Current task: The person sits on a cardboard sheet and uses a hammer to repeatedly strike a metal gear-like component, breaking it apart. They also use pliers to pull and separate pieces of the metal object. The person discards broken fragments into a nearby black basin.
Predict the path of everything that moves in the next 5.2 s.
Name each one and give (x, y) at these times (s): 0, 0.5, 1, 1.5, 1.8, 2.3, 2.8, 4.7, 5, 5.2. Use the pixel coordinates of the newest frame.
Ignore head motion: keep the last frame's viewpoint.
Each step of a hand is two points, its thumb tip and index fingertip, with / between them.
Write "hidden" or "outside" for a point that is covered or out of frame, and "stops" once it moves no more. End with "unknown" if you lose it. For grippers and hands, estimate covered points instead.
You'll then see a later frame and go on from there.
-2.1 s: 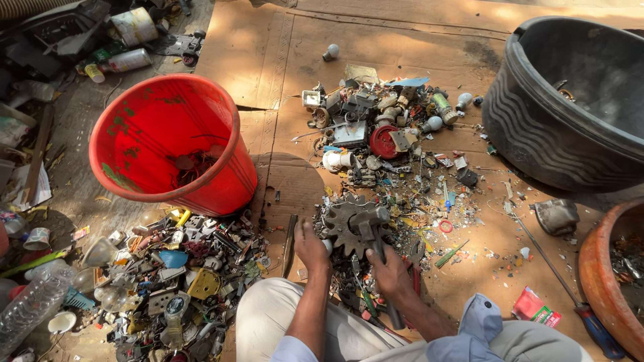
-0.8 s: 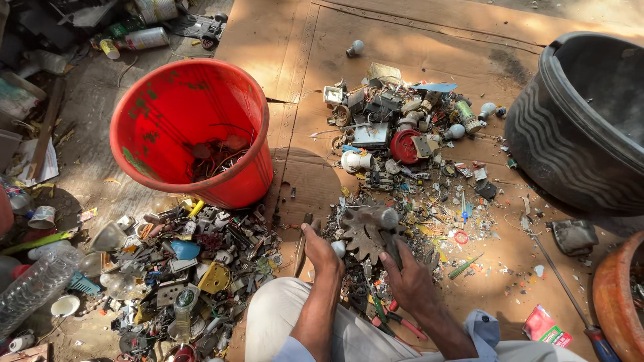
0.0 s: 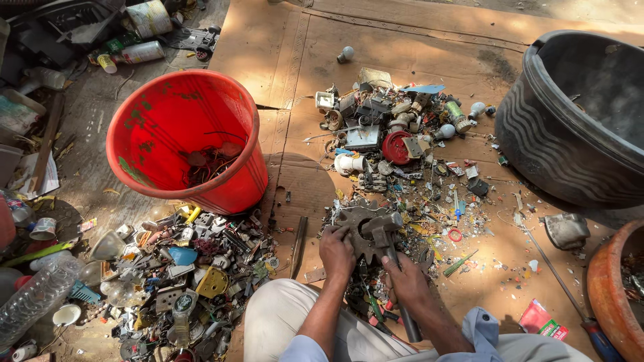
metal hammer with dark handle: (389, 251) (390, 258) (393, 258) (391, 258) (390, 258) (396, 262) stops
left hand: (347, 234)/(346, 228) (338, 225)/(338, 223) (341, 223)/(345, 228) (348, 229)/(345, 227) (351, 234)/(348, 232) (377, 245)/(379, 243) (385, 255)/(391, 254) (355, 219)/(367, 219) (346, 222)/(354, 220) (351, 219)/(357, 217)
right hand: (384, 259)/(384, 268) (390, 260)/(388, 274) (390, 260)/(388, 270) (389, 260)/(388, 270) (387, 263)/(386, 272) (390, 271)/(401, 263) (398, 259)/(394, 253) (454, 249)/(441, 246) (598, 272)/(595, 264) outside

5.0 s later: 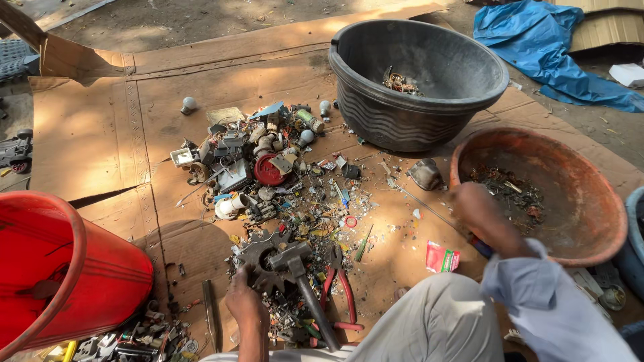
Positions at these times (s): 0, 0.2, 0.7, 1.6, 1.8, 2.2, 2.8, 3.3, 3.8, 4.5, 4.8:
small round whitish scrap piece: hidden hidden hidden hidden (314, 209) (327, 208) (216, 292) hidden hidden hidden hidden
left hand: (239, 271)/(248, 264) (242, 266)/(250, 259) (246, 263)/(251, 257) (247, 262)/(252, 256) (246, 264)/(253, 257) (255, 262)/(261, 257) stops
right hand: (455, 208)/(451, 202) (474, 174)/(473, 165) (345, 198)/(351, 195) (309, 214)/(298, 205) (317, 214)/(310, 204) (335, 203)/(321, 205) (280, 260)/(278, 241) (352, 233)/(327, 228) (334, 212)/(331, 209) (351, 179)/(346, 176) (339, 231)/(313, 223)

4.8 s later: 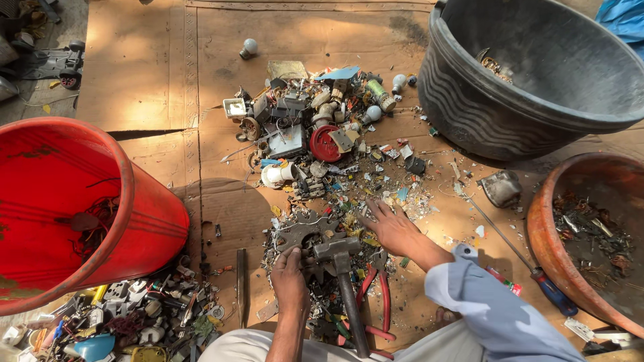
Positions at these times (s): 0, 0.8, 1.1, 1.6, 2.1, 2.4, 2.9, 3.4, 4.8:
left hand: (295, 250)/(300, 245) (293, 250)/(299, 244) (294, 248)/(300, 243) (322, 265)/(327, 258) (296, 259)/(295, 247) (302, 269)/(301, 254) (296, 276)/(291, 252) (250, 265)/(251, 258) (237, 269)/(242, 260)
right hand: (387, 232)/(360, 217) (385, 230)/(370, 219) (368, 204)/(368, 201) (332, 274)/(327, 255) (338, 294)/(353, 273) (340, 291)/(351, 277) (333, 294)/(337, 292) (331, 289)/(334, 286) (329, 308)/(333, 291)

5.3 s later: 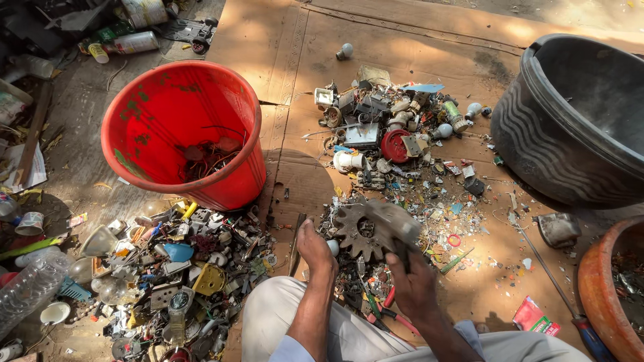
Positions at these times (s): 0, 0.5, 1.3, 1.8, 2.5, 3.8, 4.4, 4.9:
metal hammer with dark handle: (399, 241) (385, 247) (423, 254) (397, 250) (385, 248) (391, 260) stops
small metal component fragments: (366, 228) (366, 228) (366, 228) (366, 228) hidden hidden (336, 236) (340, 240)
left hand: (307, 222)/(312, 216) (306, 222)/(311, 216) (308, 221)/(313, 216) (347, 236)/(349, 231) (347, 238)/(345, 231) (343, 227)/(345, 227) (321, 223)/(334, 221) (325, 223)/(333, 225)
right hand: (390, 256)/(391, 247) (380, 256)/(387, 244) (400, 259)/(396, 256) (394, 251)/(390, 262) (379, 257)/(384, 248) (380, 268)/(397, 269) (355, 239)/(359, 240) (352, 239)/(353, 234)

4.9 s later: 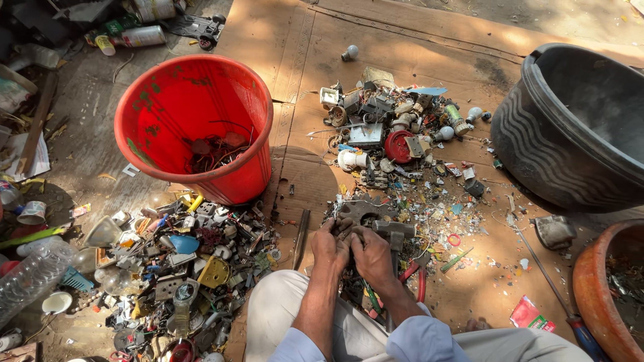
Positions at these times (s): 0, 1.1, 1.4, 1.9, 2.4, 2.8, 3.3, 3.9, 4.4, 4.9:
small metal component fragments: (345, 235) (341, 232) (336, 231) (345, 234) (380, 238) (384, 263) (414, 270) hidden hidden hidden
left hand: (329, 219)/(338, 221) (323, 218)/(334, 218) (319, 217)/(330, 214) (333, 215)/(345, 213) (370, 232)/(374, 232) (365, 238)/(388, 244) (382, 245)/(418, 253) (437, 260)/(458, 247) (341, 229)/(345, 236) (360, 228)/(363, 235)
right hand: (357, 234)/(357, 229) (356, 229)/(362, 228) (356, 227)/(360, 223) (355, 231)/(356, 226) (384, 240)/(381, 235) (412, 249)/(407, 245) (430, 259)/(419, 255) (436, 265)/(430, 253) (530, 284)/(518, 275) (475, 269)/(475, 269)

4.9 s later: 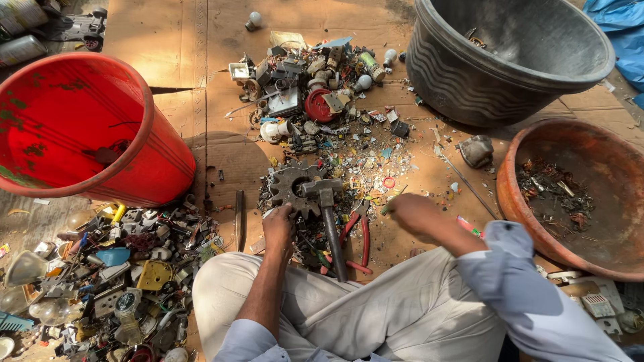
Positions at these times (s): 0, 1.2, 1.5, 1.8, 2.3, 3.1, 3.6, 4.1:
red-handled pliers: (360, 218) (383, 200) stops
right hand: (402, 215)/(403, 215) (373, 217)/(378, 219) (371, 232)/(377, 230) (363, 217)/(370, 223) (383, 207)/(384, 209) (360, 233)/(350, 235) (366, 214)/(358, 212) (374, 209)/(363, 204)

